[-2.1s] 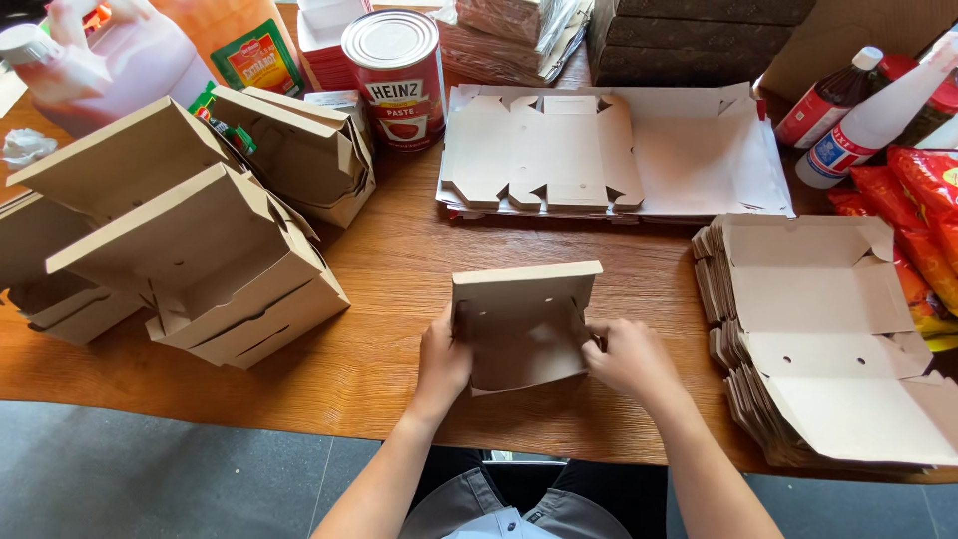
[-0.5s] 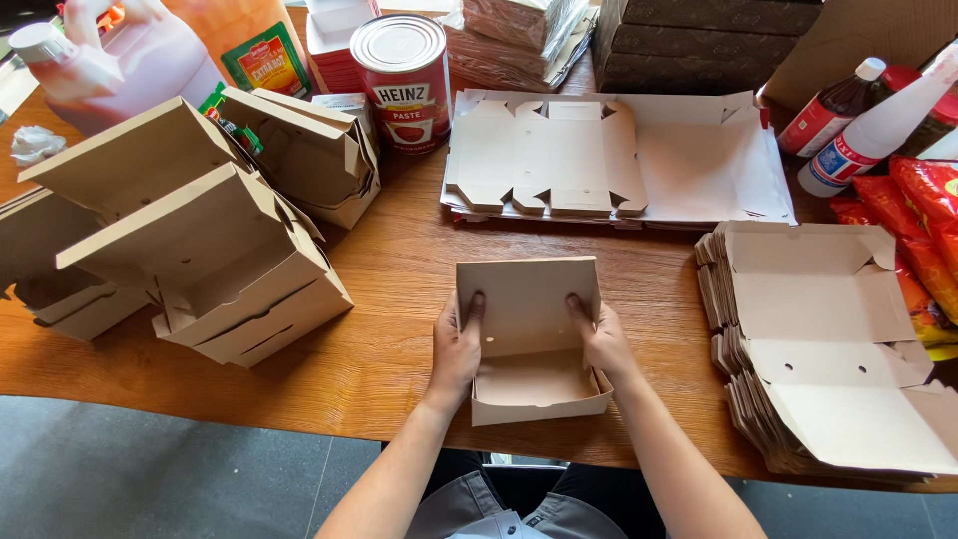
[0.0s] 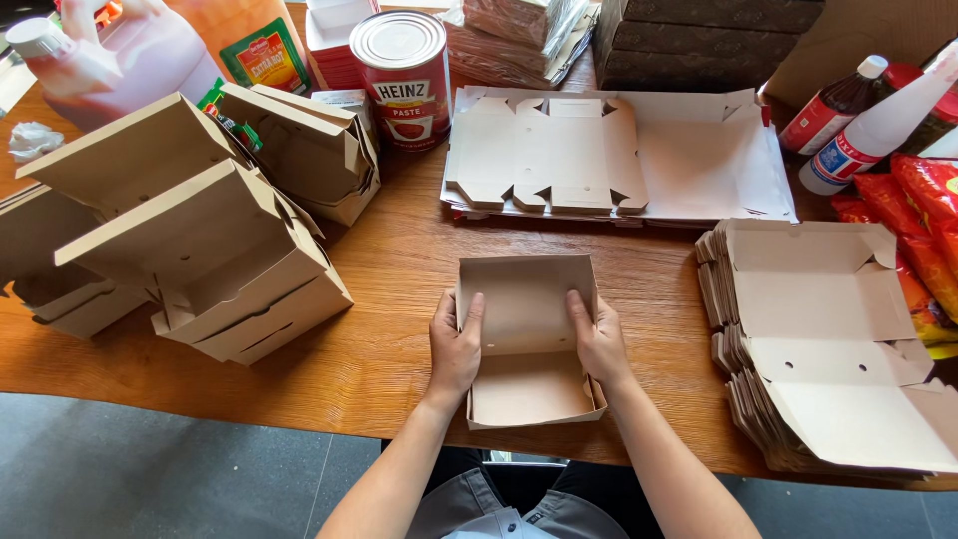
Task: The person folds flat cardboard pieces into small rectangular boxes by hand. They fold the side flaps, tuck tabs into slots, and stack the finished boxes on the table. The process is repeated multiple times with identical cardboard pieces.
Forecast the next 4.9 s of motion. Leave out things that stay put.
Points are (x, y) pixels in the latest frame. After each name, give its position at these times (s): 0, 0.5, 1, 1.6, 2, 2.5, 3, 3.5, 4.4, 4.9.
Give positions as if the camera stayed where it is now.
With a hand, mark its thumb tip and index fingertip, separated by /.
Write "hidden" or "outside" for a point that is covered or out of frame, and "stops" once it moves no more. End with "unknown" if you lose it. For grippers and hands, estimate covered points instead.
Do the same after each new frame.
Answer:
folded brown cardboard box: (530, 341) (537, 337) (473, 319) (437, 303) (417, 270) (344, 260) (312, 255) stops
nested stack of open cardboard boxes: (228, 269) (228, 269) (228, 269) (228, 269) (228, 269) (180, 299) (135, 314) (119, 314) (282, 303) (282, 303)
flat die-cut cardboard box blank: (835, 347) (835, 347) (835, 347) (835, 347) (835, 347) (835, 347) (835, 347) (835, 347) (867, 337) (911, 321)
left hand: (479, 297)/(482, 301) (476, 326)/(490, 311) (412, 306)/(421, 312) (385, 335)/(362, 286) (182, 352)/(144, 368) (133, 347)/(121, 346) (103, 355)/(64, 377) (159, 345)/(71, 389) (551, 401)/(547, 340) (559, 396)/(555, 342)
right hand: (572, 283)/(557, 296) (591, 279)/(580, 278) (540, 330)/(543, 296) (511, 308)/(497, 294) (489, 272)/(478, 265) (414, 266)/(405, 260) (380, 260)/(375, 253) (406, 259)/(407, 246) (784, 432)/(782, 406) (907, 391)/(905, 399)

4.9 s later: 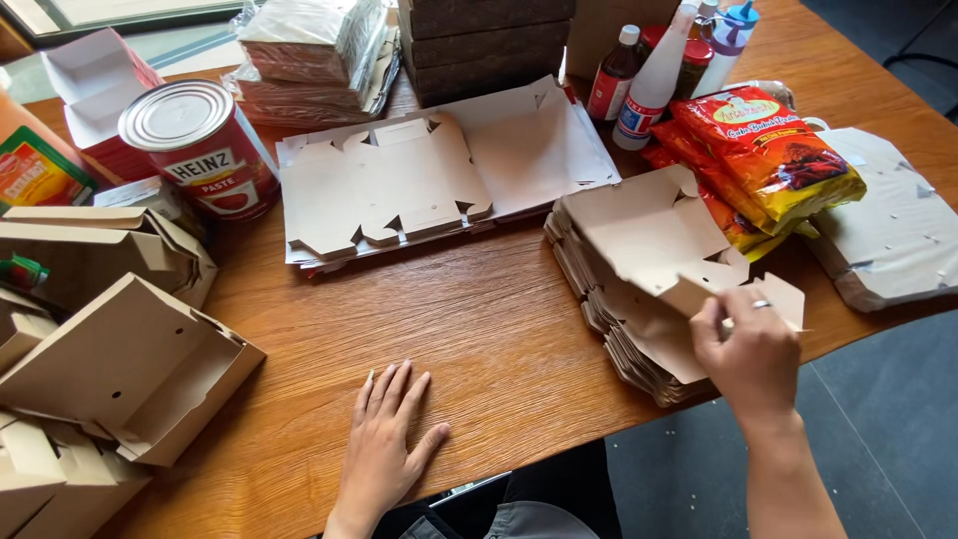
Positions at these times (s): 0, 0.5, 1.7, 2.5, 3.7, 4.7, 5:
flat die-cut cardboard box blank: (674, 258) (432, 354) (396, 364) (387, 364) (399, 374) (449, 386) (449, 384)
left hand: (448, 425)/(429, 373) (385, 407)/(410, 364) (433, 468)/(429, 468) (458, 505)/(447, 460) (450, 481)/(448, 452) (422, 474)/(413, 462) (411, 470)/(420, 464)
right hand: (712, 305)/(714, 312) (473, 444)/(464, 429) (487, 451)/(483, 447) (463, 491)/(449, 459) (493, 468)/(497, 463) (465, 449)/(457, 431) (466, 447)/(448, 450)

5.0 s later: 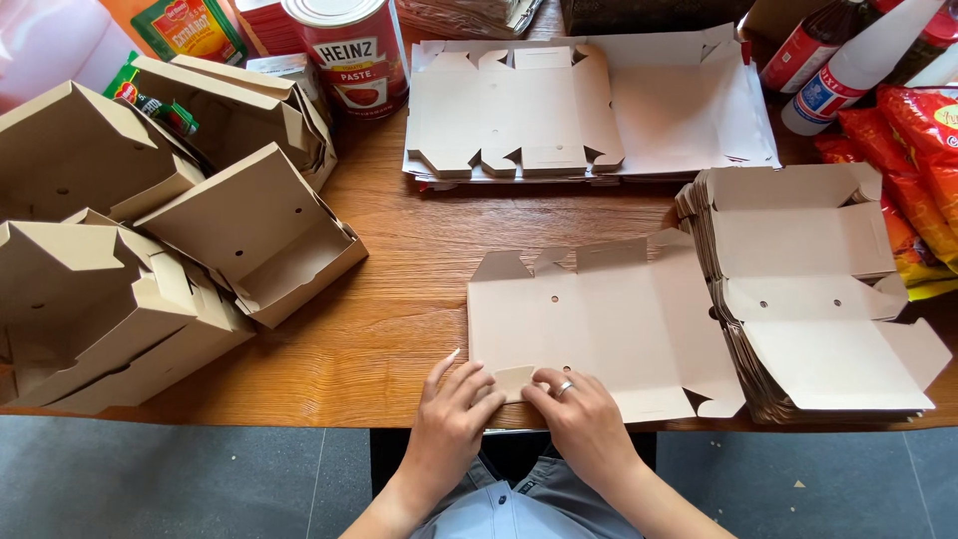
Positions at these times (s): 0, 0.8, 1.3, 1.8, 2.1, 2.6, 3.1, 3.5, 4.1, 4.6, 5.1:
flat die-cut cardboard box blank: (599, 329) (597, 326) (598, 326) (585, 335) (590, 336) (580, 324) (580, 323) (578, 319) (577, 317) (575, 314) (545, 318)
left hand: (491, 399)/(500, 396) (506, 439)/(510, 398) (495, 443)/(505, 402) (531, 422)/(529, 394) (537, 392)/(533, 395) (542, 382)/(529, 384) (537, 375)/(531, 362) (529, 425)/(542, 381) (538, 432)/(541, 381) (548, 428)/(555, 377) (525, 431)/(536, 381)
right hand: (546, 395)/(528, 392) (534, 420)/(541, 394) (541, 419)/(543, 395) (566, 411)/(562, 405) (556, 413)/(560, 401) (570, 391)/(575, 390) (569, 387)/(574, 382) (569, 396)/(552, 387) (561, 406)/(564, 384) (560, 401)/(562, 385) (596, 403)/(592, 393)

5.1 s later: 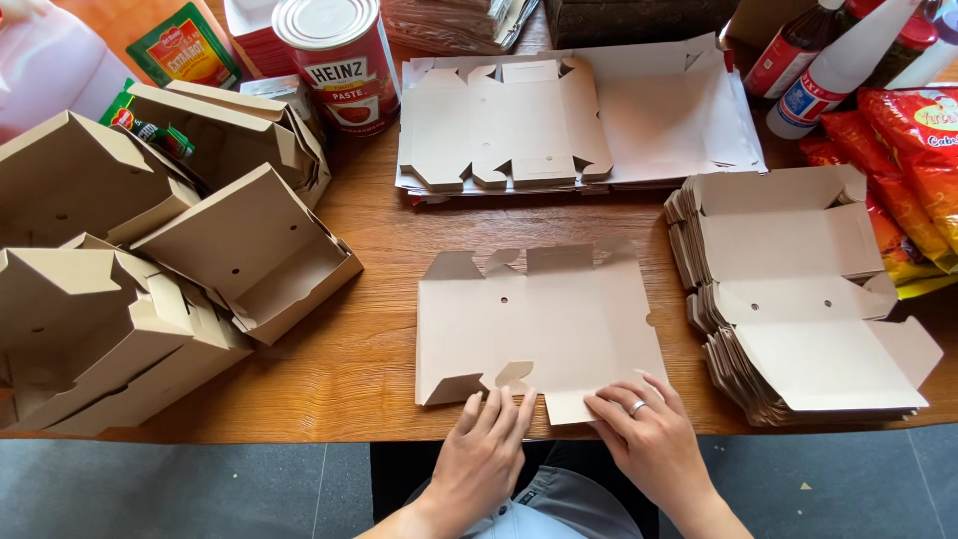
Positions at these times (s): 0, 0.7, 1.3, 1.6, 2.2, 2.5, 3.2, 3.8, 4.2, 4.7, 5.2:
flat die-cut cardboard box blank: (539, 328) (522, 327) (522, 327) (521, 326) (518, 326) (519, 326) (490, 325) (485, 325) (479, 327) (471, 332) (472, 332)
left hand: (522, 441)/(532, 391) (535, 394)/(519, 400) (538, 398)/(546, 395) (534, 426)/(550, 388) (540, 442)/(547, 389) (534, 441)/(541, 391) (544, 440)/(546, 394) (563, 406)/(552, 408) (568, 401)/(564, 397) (564, 393)/(560, 389) (559, 424)/(570, 390)
right hand: (592, 411)/(587, 401) (582, 395)/(587, 389) (578, 386)/(585, 378) (576, 389)/(582, 386) (565, 421)/(567, 397) (584, 416)/(590, 396) (558, 418)/(561, 398) (588, 414)/(582, 407) (592, 397)/(600, 381) (589, 387)/(592, 377) (579, 420)/(579, 391)

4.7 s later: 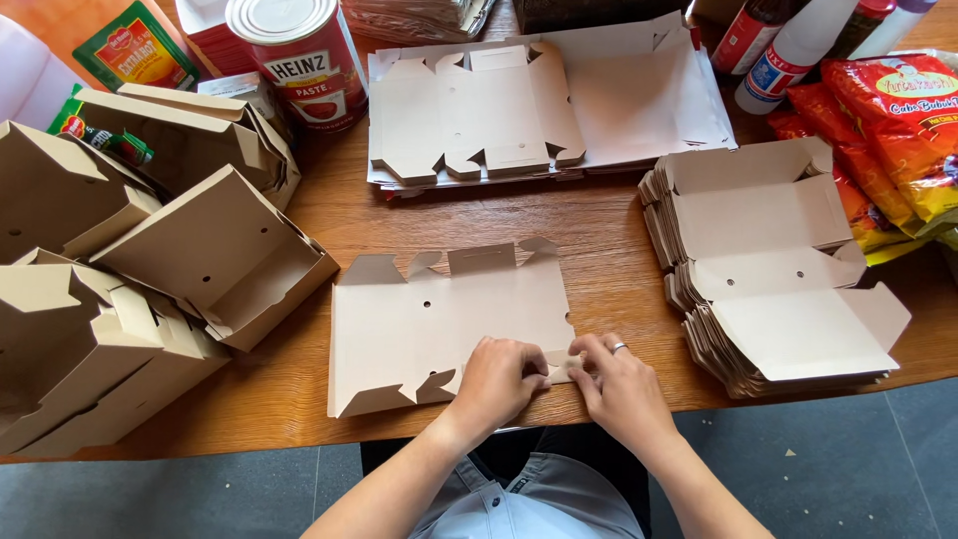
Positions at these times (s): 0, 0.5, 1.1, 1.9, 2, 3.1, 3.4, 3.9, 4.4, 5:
flat die-cut cardboard box blank: (452, 325) (453, 325) (455, 324) (493, 314) (494, 315) (514, 309) (515, 303) stops
left hand: (549, 379)/(544, 375) (544, 410)/(554, 375) (544, 428)/(551, 377) (530, 423)/(543, 391) (521, 419)/(534, 416) (477, 392)/(457, 408) (473, 369)/(457, 343) (482, 418)/(506, 380) (512, 426)/(512, 381) (459, 429)/(461, 384)
right hand: (573, 371)/(575, 362) (564, 404)/(562, 376) (581, 401)/(581, 375) (540, 456)/(546, 433) (539, 468)/(537, 428) (562, 385)/(576, 376) (546, 366)/(558, 348) (540, 365)/(568, 338) (523, 414)/(520, 380) (576, 393)/(577, 373)

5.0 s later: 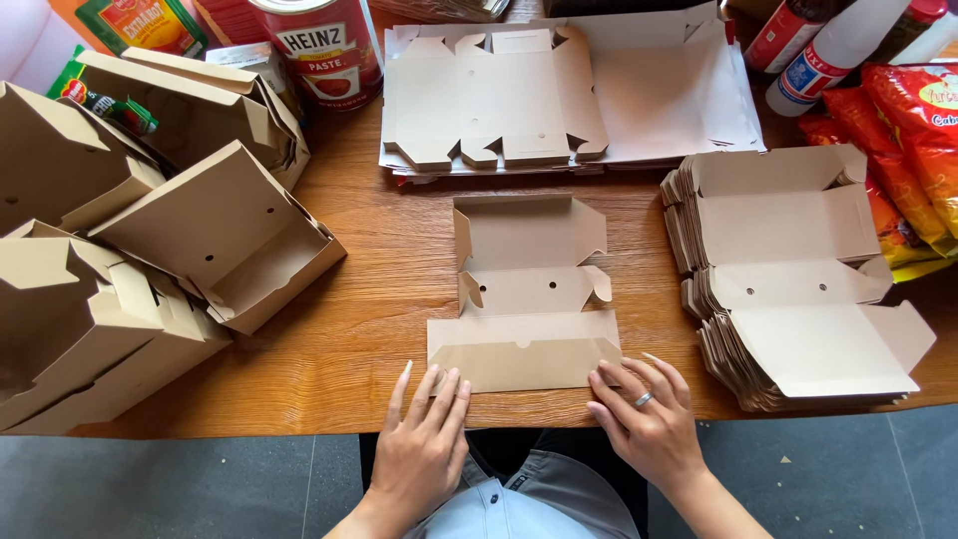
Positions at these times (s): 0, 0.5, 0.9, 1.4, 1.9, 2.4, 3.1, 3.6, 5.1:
flat die-cut cardboard box blank: (525, 296) (539, 297) (575, 322) (568, 321) (562, 317) (567, 317) (568, 317) (565, 317) (562, 322)
left hand: (464, 430)/(469, 383) (449, 368)/(453, 338) (445, 345)/(461, 305) (483, 429)/(473, 405) (469, 416)/(468, 414) (473, 398)/(464, 403) (473, 394)/(464, 371) (467, 439)/(475, 397) (499, 391)/(491, 392)
right hand: (588, 400)/(589, 379) (592, 394)/(593, 379) (538, 437)/(526, 427) (494, 409)/(490, 407) (499, 408)/(498, 406) (498, 392)/(507, 392) (500, 391)/(499, 385) (507, 428)/(486, 398) (550, 390)/(552, 382)

